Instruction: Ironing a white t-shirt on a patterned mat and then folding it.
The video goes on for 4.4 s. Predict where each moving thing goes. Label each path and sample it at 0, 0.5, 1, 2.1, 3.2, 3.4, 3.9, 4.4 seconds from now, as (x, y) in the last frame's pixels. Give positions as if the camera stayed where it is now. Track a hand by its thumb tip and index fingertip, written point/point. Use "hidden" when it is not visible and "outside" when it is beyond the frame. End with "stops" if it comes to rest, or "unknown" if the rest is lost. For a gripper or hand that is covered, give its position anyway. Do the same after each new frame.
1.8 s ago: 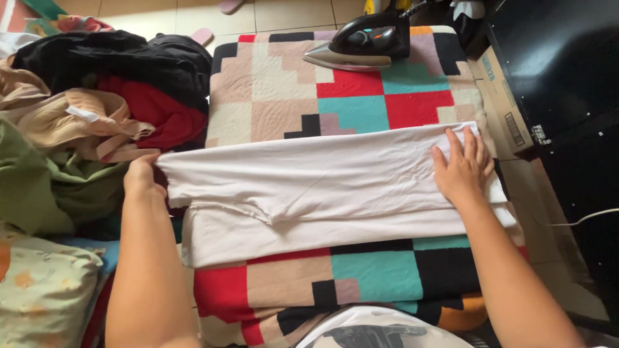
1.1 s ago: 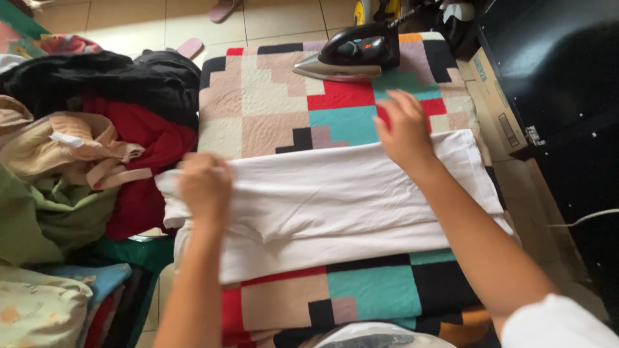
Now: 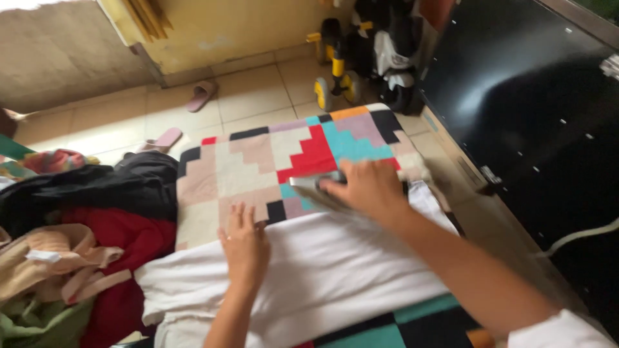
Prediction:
black clothes iron: (339, 191) (424, 234) (442, 234) (377, 252) (389, 243) (396, 204) (359, 155) (359, 155)
left hand: (263, 226)/(251, 207) (298, 244)/(282, 220) (295, 247)/(279, 223) (291, 254)/(277, 228) (289, 255)/(277, 230) (288, 254)/(276, 229) (290, 254)/(279, 233) (346, 267)/(336, 239)
right hand: (322, 186)/(347, 176) (414, 203)/(437, 212) (430, 203)/(454, 207) (363, 247)/(382, 230) (364, 227)/(389, 225) (374, 188)/(396, 178) (359, 213)/(362, 193) (421, 219)/(443, 200)

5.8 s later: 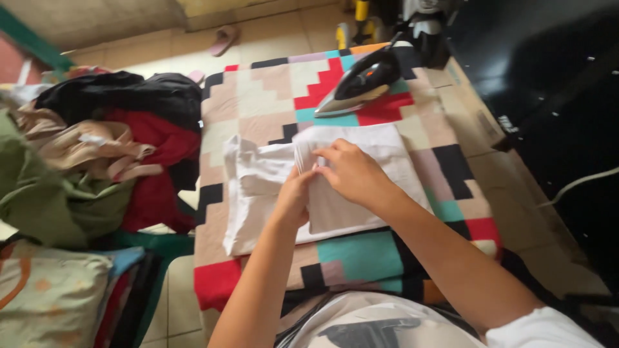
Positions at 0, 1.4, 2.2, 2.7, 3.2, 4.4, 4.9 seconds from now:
white t-shirt: (324, 193) (314, 191) (319, 183) (311, 189) (303, 187) (300, 190) (303, 193)
left hand: (314, 169)/(316, 153) (246, 177)/(239, 179) (251, 152)/(252, 161) (250, 183)/(233, 158) (246, 178)/(235, 171) (249, 203)/(232, 190) (252, 205)/(227, 168)
right hand: (322, 171)/(317, 155) (351, 148)/(342, 140) (344, 149)/(332, 138) (289, 159)/(288, 144) (258, 193)/(268, 159) (390, 206)/(373, 188) (316, 176)/(331, 146)

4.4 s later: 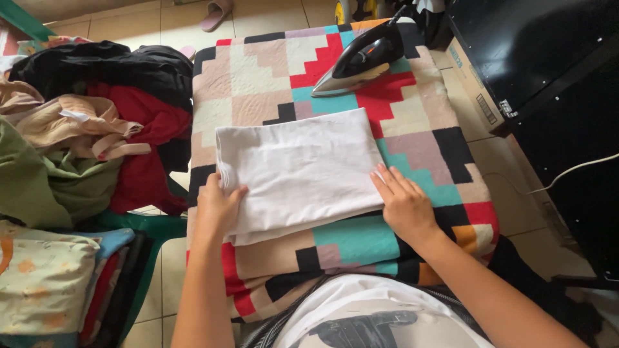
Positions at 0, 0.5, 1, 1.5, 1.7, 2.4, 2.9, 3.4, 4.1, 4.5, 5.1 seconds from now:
white t-shirt: (298, 174) (301, 177) (302, 178) (258, 104) (270, 114) (276, 137) stops
black clothes iron: (360, 61) (360, 61) (360, 61) (360, 61) (360, 61) (360, 61) (360, 61) (332, 73) (296, 115) (293, 144) (312, 153)
left hand: (245, 187)/(227, 173) (249, 189)/(222, 150) (290, 184)/(271, 162) (157, 107)/(202, 71) (154, 105)/(195, 91) (296, 200)/(265, 186) (258, 160)/(241, 141) (248, 150)/(228, 129) (238, 145)/(212, 128) (224, 151)/(214, 129) (216, 153)/(213, 133)
right hand: (390, 192)/(374, 173) (315, 160)/(331, 129) (346, 153)/(365, 133) (272, 139)/(266, 137) (317, 172)/(291, 170) (343, 138)/(355, 131) (344, 74)/(350, 46) (327, 81)/(331, 62) (281, 110)/(297, 102) (271, 146)/(285, 134) (295, 148)/(311, 136)

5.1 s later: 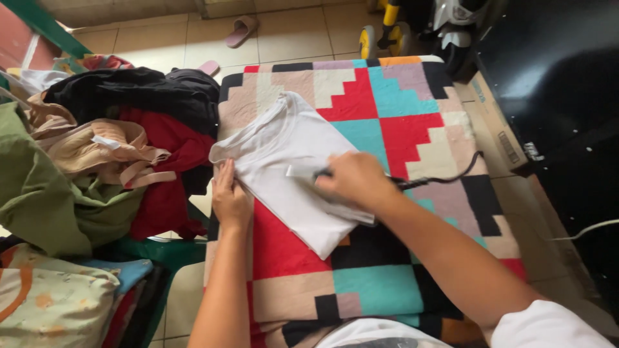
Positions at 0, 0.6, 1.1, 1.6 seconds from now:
black clothes iron: (337, 191) (418, 148) (435, 174) (451, 184)
left hand: (234, 180)/(233, 160) (254, 194)/(230, 189) (285, 212)/(266, 213) (286, 217)/(267, 212)
right hand: (318, 184)/(334, 171) (425, 143)/(438, 141) (448, 182)/(455, 176) (435, 227)/(464, 218)

